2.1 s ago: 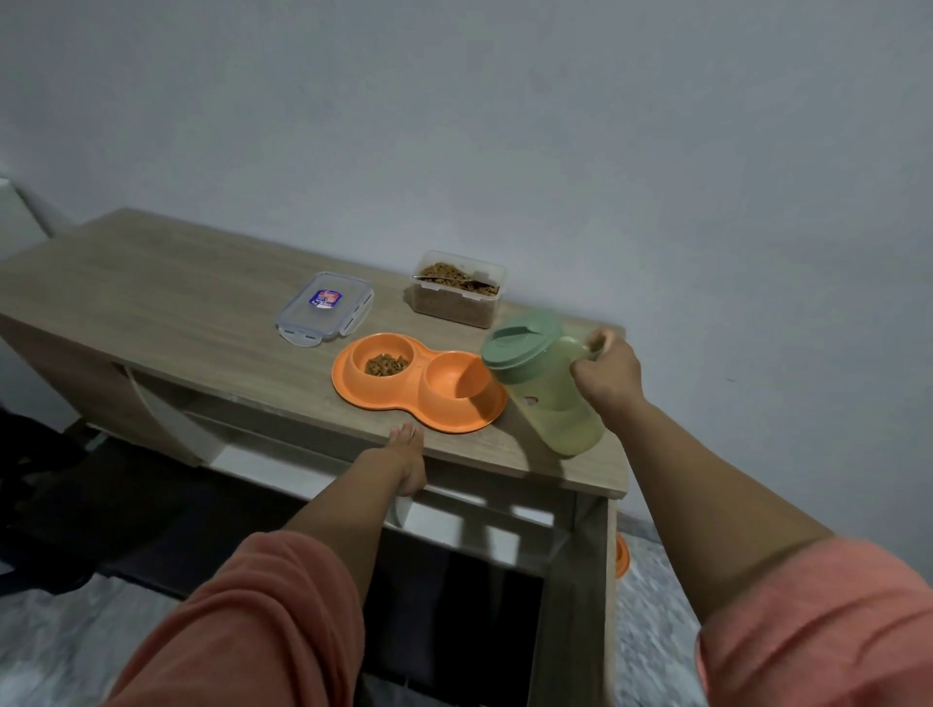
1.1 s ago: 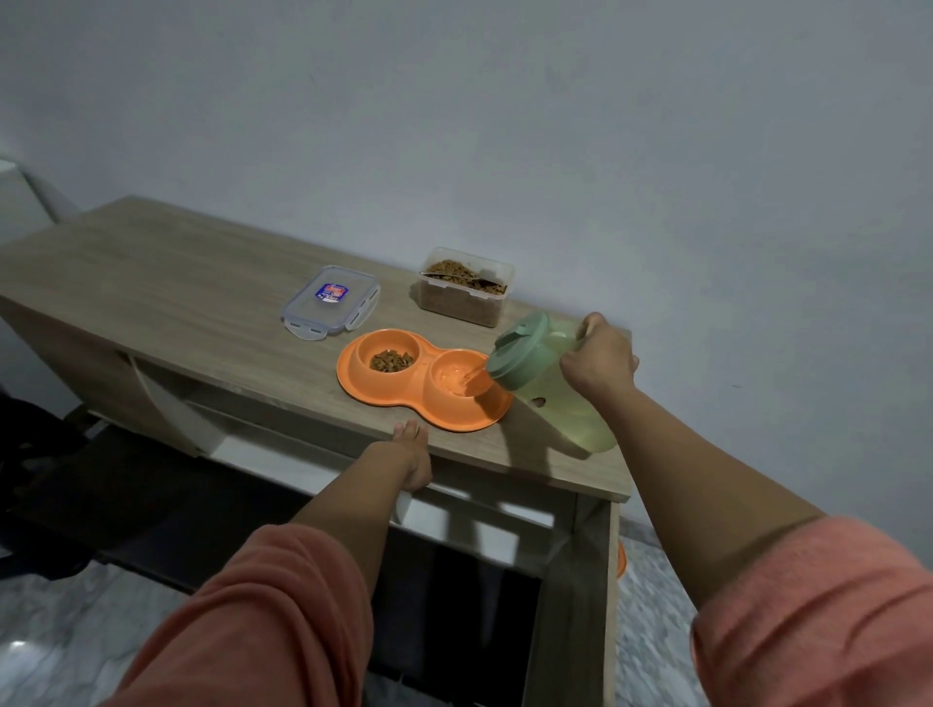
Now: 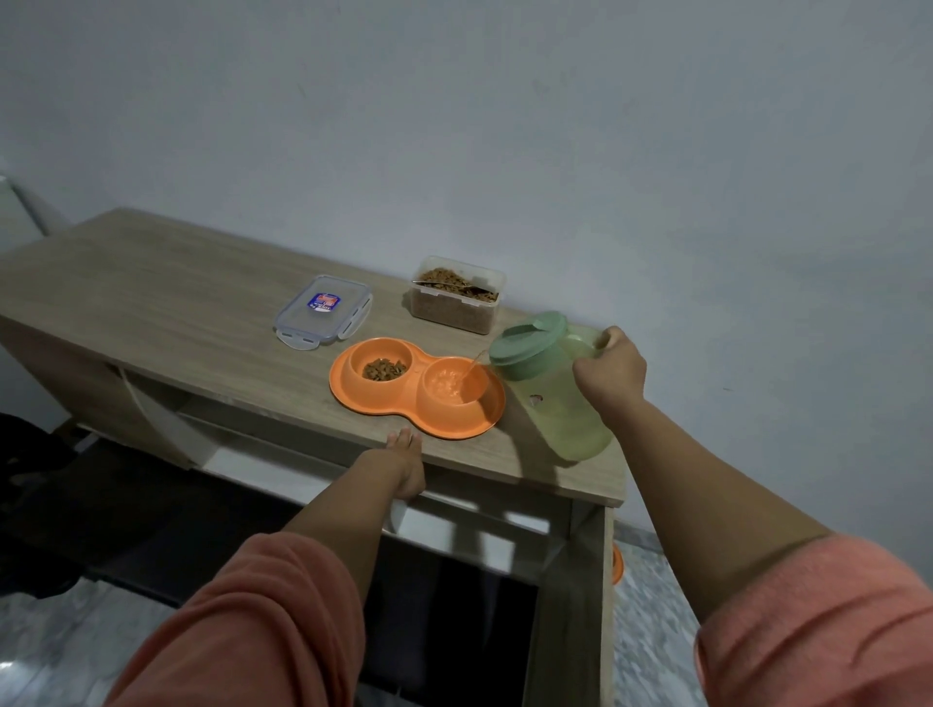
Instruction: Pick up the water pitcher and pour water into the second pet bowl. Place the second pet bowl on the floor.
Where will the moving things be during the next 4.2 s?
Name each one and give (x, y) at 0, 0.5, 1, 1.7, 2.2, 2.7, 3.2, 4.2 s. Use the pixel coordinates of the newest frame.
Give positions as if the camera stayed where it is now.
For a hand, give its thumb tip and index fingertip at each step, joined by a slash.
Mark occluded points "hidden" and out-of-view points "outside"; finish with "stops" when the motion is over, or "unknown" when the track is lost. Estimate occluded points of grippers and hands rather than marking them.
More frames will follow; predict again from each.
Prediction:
green water pitcher: (551, 388) (576, 388) stops
orange double pet bowl: (417, 388) (417, 388) (417, 388) (414, 384) (410, 388) (435, 445) (570, 658) outside
left hand: (408, 473)/(407, 427) (410, 474)/(408, 426) (402, 460)/(387, 434) (353, 360)/(334, 375) (355, 359)/(339, 378) (372, 404)/(351, 412) (488, 554)/(460, 550) (819, 597)/(751, 581)
right hand: (585, 362)/(589, 351) (616, 410)/(627, 394) (561, 440)/(560, 445) (467, 392)/(483, 420) (463, 403)/(481, 431) (501, 474)/(523, 510) outside outside

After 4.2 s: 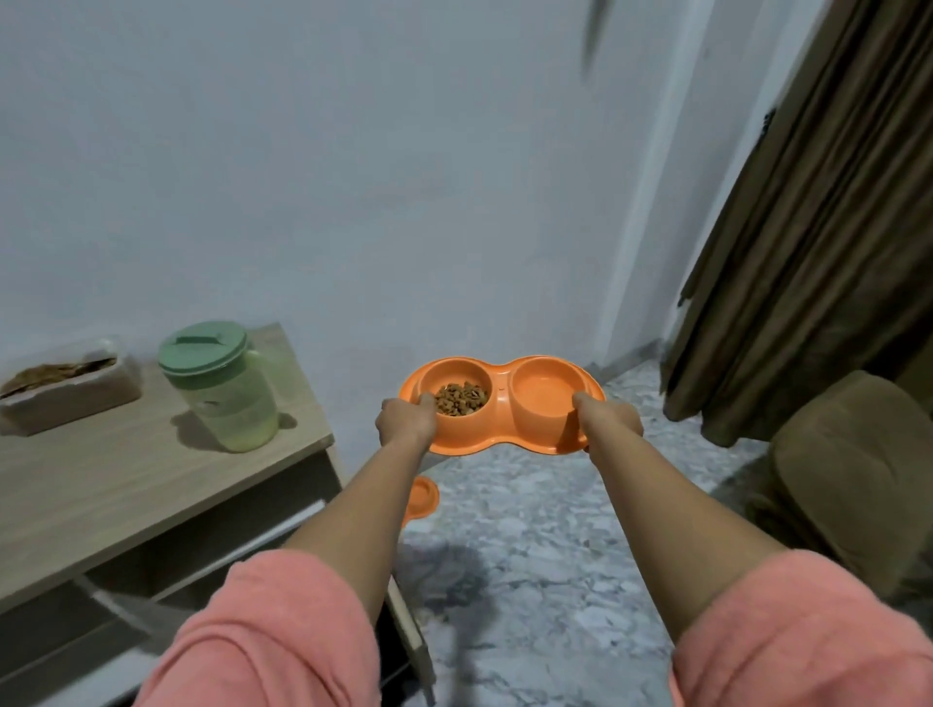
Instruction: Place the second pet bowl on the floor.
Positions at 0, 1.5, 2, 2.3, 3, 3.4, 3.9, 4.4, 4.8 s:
orange double pet bowl: (501, 405) (496, 283) (486, 376) (480, 418) (473, 460) (471, 463) (469, 464) (470, 460) (473, 454)
left hand: (426, 391)/(406, 413) (455, 297)/(446, 311) (458, 392)/(444, 403) (458, 433)/(440, 441) (454, 474)/(444, 486) (451, 475)/(447, 485) (450, 477)/(447, 486) (441, 467)/(439, 479) (444, 428)/(442, 438)
right hand: (575, 394)/(591, 413) (529, 273)/(537, 285) (512, 364)/(519, 373) (503, 406)/(510, 412) (493, 449)/(501, 453) (490, 452)/(498, 457) (489, 454)/(495, 459) (488, 440)/(497, 442) (488, 400)/(495, 401)

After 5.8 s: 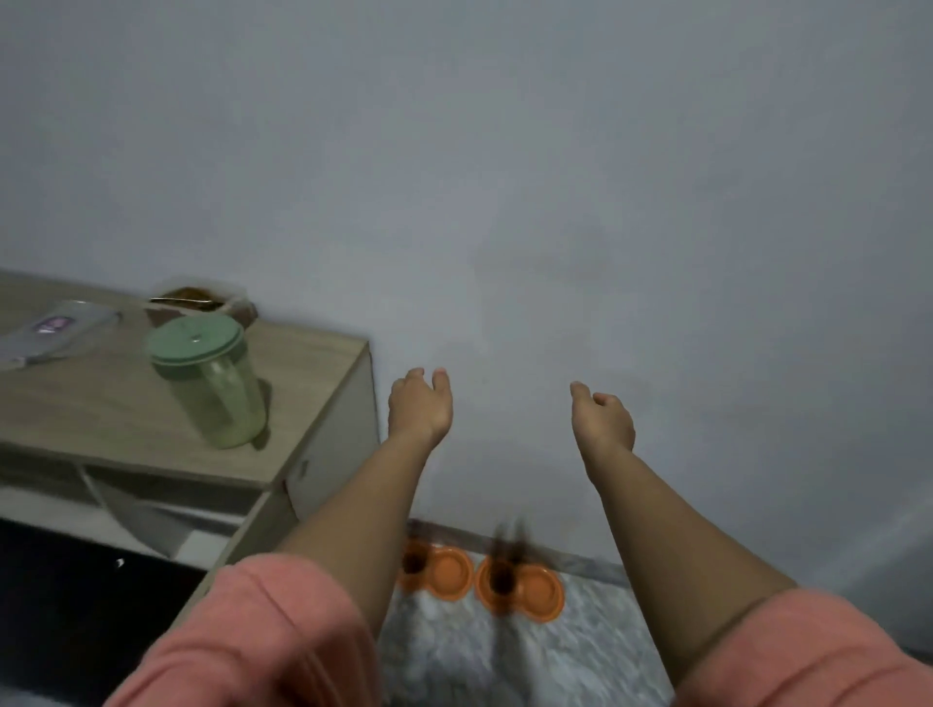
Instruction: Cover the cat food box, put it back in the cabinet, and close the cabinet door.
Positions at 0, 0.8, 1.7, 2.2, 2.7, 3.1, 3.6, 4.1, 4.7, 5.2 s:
clear lid with blue label: (55, 331) (55, 331) (55, 331) (55, 331) (53, 334) (59, 338) (86, 297) (189, 291) (201, 301) (207, 305)
left hand: (438, 369)/(420, 373) outside outside outside outside outside (23, 289)/(37, 261) (137, 278)/(138, 276) (155, 284)/(159, 289) (159, 288)/(167, 302)
right hand: (581, 381)/(591, 394) (132, 457)/(168, 482) outside outside/(12, 338) (61, 308)/(110, 310) (68, 303)/(117, 309) (97, 284)/(127, 301) (197, 286)/(218, 309) (213, 296)/(241, 301) (221, 302)/(236, 314)

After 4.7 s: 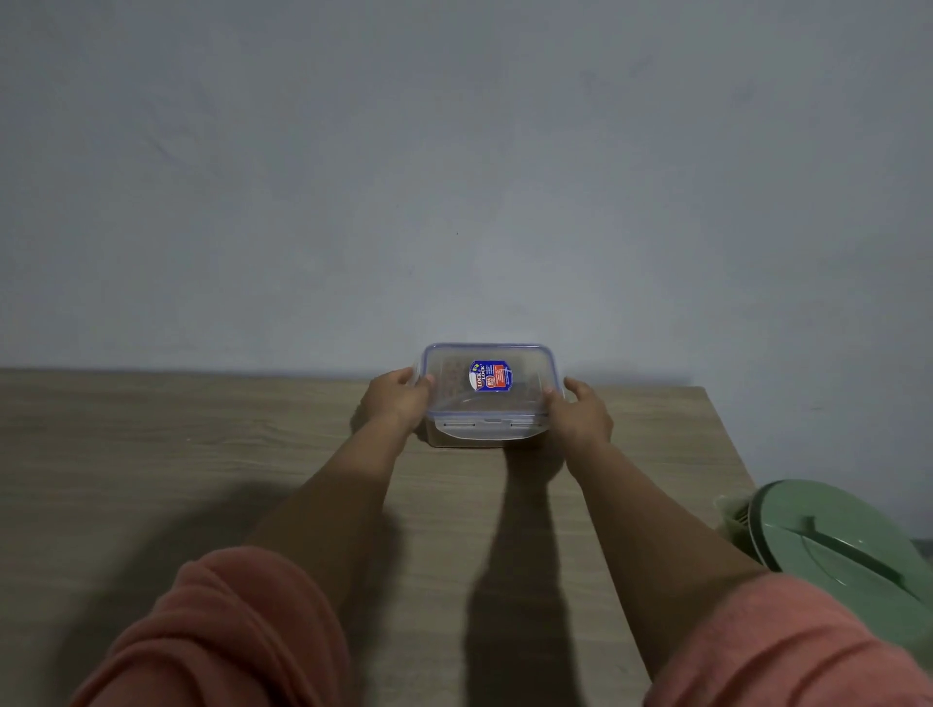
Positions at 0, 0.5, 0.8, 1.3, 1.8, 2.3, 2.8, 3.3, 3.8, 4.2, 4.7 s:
clear lid with blue label: (490, 382) (490, 383) (490, 384) (493, 383) (486, 383) (472, 407) (475, 548) outside outside outside outside
clear cat food box: (490, 413) (490, 413) (490, 413) (492, 414) (485, 415) (471, 448) (470, 612) outside outside outside outside
left hand: (431, 373)/(409, 370) (430, 375)/(432, 389) (436, 372)/(424, 354) (484, 348)/(462, 342) (456, 363)/(427, 378) (424, 406)/(412, 407) (384, 542)/(387, 538) outside outside outside outside/(551, 690)
right hand: (554, 384)/(570, 377) (548, 386)/(550, 393) (519, 381)/(553, 371) (487, 433)/(536, 360) (491, 427)/(539, 361) (481, 460)/(534, 381) (476, 639)/(578, 500) outside outside outside outside

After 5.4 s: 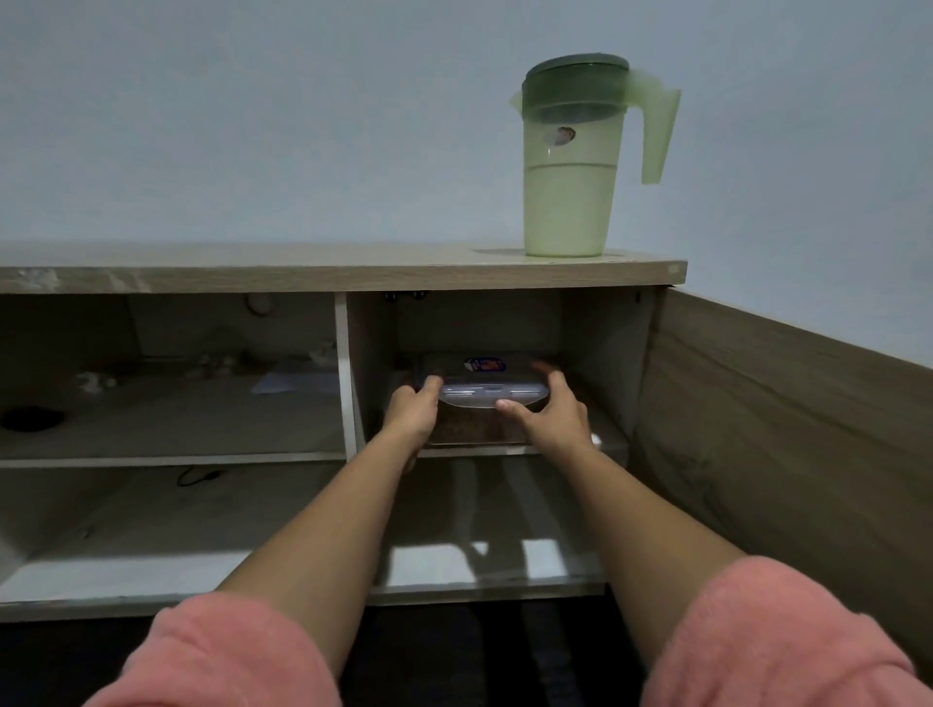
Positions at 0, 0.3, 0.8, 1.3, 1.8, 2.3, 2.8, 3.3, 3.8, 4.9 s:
wooden cabinet door: (787, 459) (787, 459) (787, 459) (787, 459) (787, 459) (724, 493) (557, 443) (526, 409) (534, 398) (522, 384)
left hand: (436, 373)/(424, 391) (431, 377)/(430, 399) (416, 375)/(417, 407) (430, 341)/(393, 334) (349, 276)/(338, 246) (319, 296)/(326, 262) (272, 293)/(322, 263) (249, 290)/(326, 265) (253, 283)/(320, 265) (252, 252)/(314, 243)
right hand: (496, 401)/(531, 366) (493, 401)/(528, 367) (498, 405)/(556, 359) (531, 338)/(597, 318) (652, 258)/(695, 246) (673, 303)/(728, 299) (492, 310)/(567, 317) (412, 296)/(417, 354) (421, 286)/(404, 333) (419, 266)/(390, 316)

